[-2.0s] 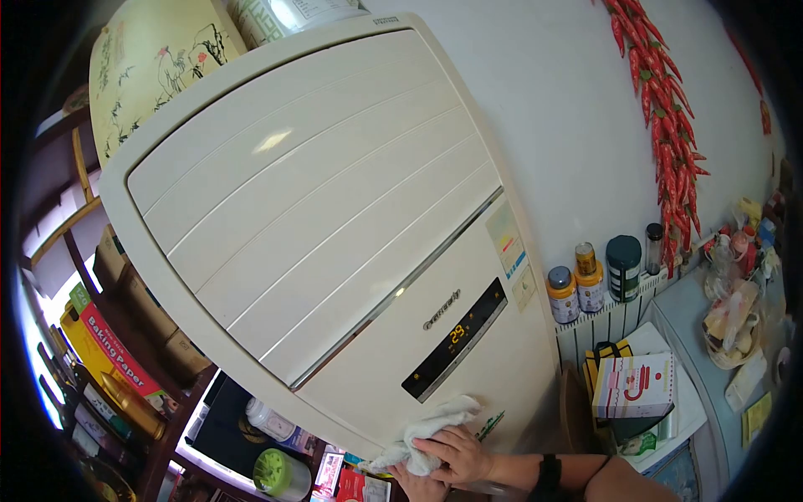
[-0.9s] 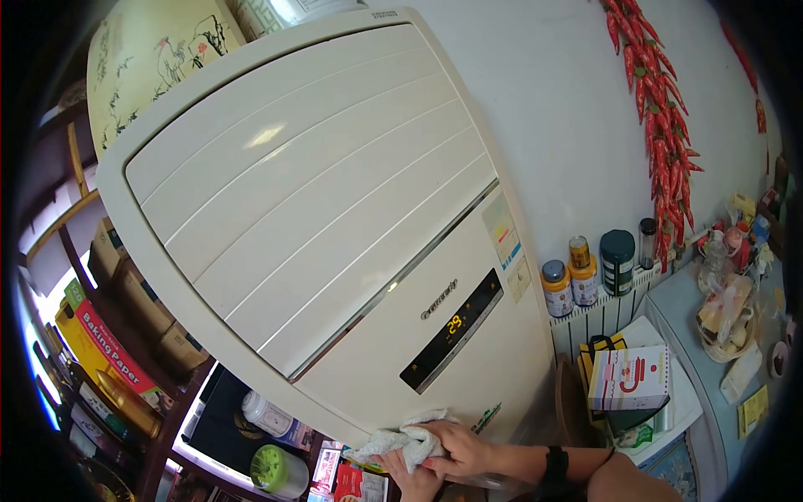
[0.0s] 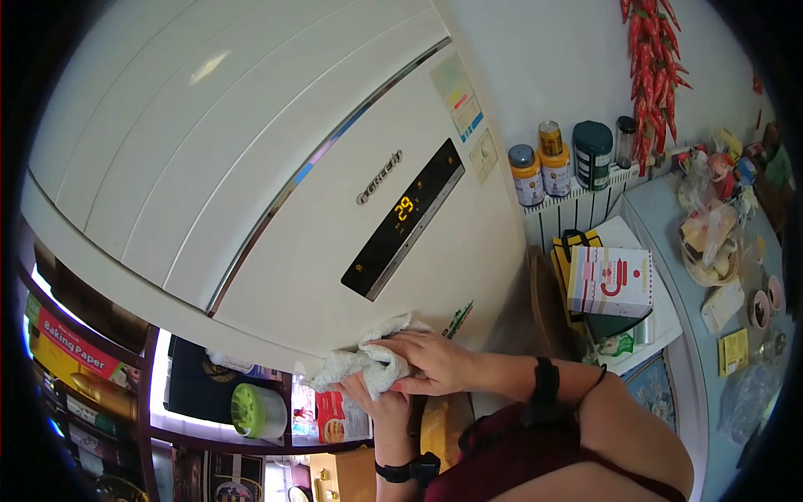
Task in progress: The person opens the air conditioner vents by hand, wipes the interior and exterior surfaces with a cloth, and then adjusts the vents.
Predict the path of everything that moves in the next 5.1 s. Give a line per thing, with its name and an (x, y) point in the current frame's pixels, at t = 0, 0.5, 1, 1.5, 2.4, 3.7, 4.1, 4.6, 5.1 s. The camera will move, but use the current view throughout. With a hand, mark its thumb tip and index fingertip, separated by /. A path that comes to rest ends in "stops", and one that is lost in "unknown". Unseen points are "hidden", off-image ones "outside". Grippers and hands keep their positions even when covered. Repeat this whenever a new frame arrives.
right hand: (392, 391)/(372, 341) (394, 389)/(372, 338) (396, 387)/(375, 337) (397, 385)/(374, 338) (309, 250)/(304, 171) (248, 130)/(255, 39) unknown

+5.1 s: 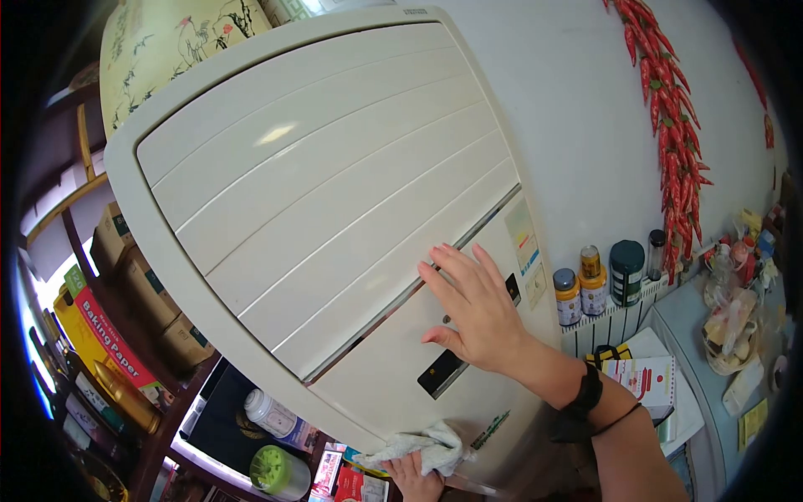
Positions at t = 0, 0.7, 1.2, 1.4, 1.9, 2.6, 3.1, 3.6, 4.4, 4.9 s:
white cleaning cloth: (419, 447) (419, 450) (428, 443) (441, 433) (457, 425) (469, 386) (457, 389) (469, 369) (476, 363) (455, 370)
left hand: (439, 459)/(422, 444) (440, 456)/(413, 441) (450, 453)/(422, 440) (455, 455)/(430, 439) (455, 452)/(427, 436) (472, 424)/(446, 406) (460, 430)/(426, 413) (476, 415)/(450, 400) (486, 410)/(461, 389) (464, 417)/(427, 406)
right hand: (421, 338)/(428, 268) (458, 331)/(465, 282) (458, 452)/(453, 428) (482, 425)/(478, 406) (508, 399)/(501, 384) (492, 408)/(490, 367) (465, 429)/(450, 404) (484, 384)/(470, 364) (491, 383)/(480, 356) (455, 415)/(437, 382)

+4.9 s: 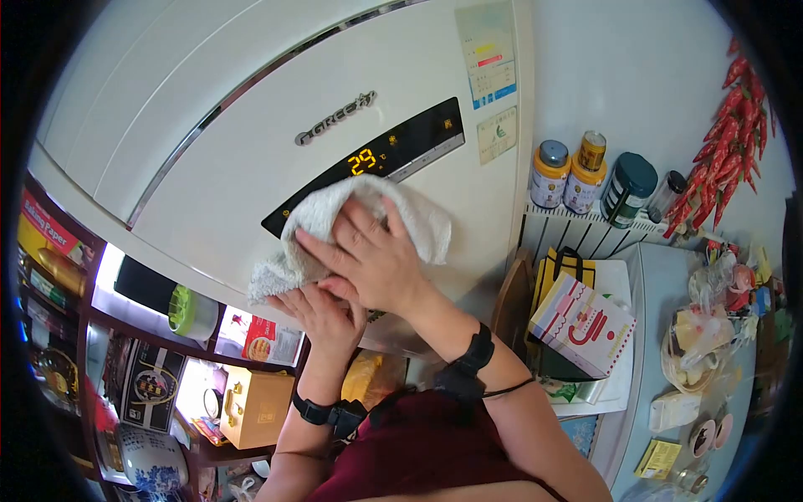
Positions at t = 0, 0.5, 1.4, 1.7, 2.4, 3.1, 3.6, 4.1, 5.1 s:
white cleaning cloth: (341, 220) (342, 202) (358, 208) (385, 168) (347, 245) (354, 284) stops
left hand: (351, 284)/(295, 261) (365, 278)/(309, 244) (365, 278)/(312, 247) (382, 272)/(339, 232) (320, 313)/(301, 302) (184, 223)/(135, 179) unknown
right hand: (316, 286)/(301, 233) (322, 280)/(322, 205) (354, 259)/(370, 176) (394, 176)/(430, 99) (323, 302)/(306, 267) (344, 303)/(327, 291) stops

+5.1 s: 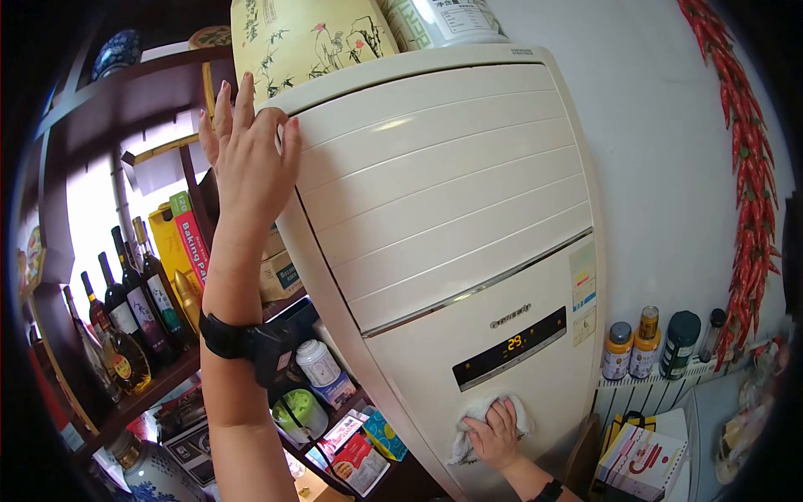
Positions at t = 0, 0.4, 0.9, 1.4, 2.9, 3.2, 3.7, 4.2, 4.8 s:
left hand: (286, 121)/(279, 118) (284, 119)/(276, 114) (291, 119)/(263, 86) (289, 108)/(264, 74) (302, 104)/(310, 82) (312, 110)/(315, 103) (329, 134)/(323, 116) (335, 134)/(326, 112) (335, 121)/(323, 123)

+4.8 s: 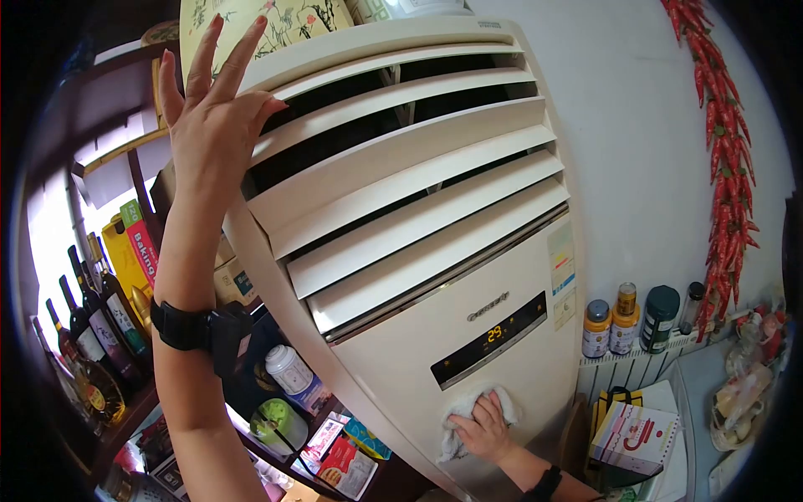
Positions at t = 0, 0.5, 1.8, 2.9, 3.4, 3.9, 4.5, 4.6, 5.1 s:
left hand: (280, 101)/(267, 104) (279, 100)/(266, 103) (280, 96)/(265, 96) (268, 187)/(258, 188) (259, 212)/(244, 208) (251, 205)/(244, 209) (255, 208)/(243, 212) (256, 205)/(243, 210) (252, 197)/(241, 200)

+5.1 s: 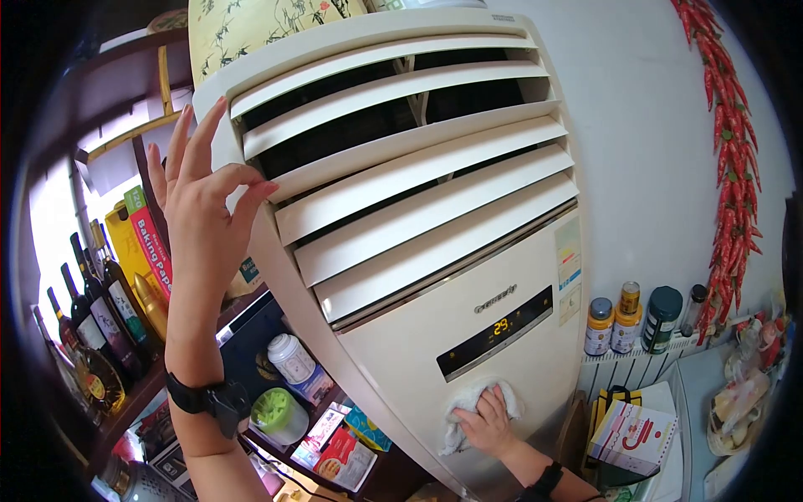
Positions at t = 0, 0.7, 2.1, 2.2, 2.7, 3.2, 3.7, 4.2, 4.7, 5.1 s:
white air conditioner vent louvers: (406, 161) (406, 163) (423, 159) stops
left hand: (262, 181)/(250, 185) (266, 194)/(253, 194) (245, 115)/(254, 99) (248, 117)/(257, 102) (250, 118)/(256, 102) (297, 146)/(302, 122) (365, 186)/(391, 148) (364, 179)/(377, 133) (370, 179)/(377, 126) (369, 191)/(370, 134)

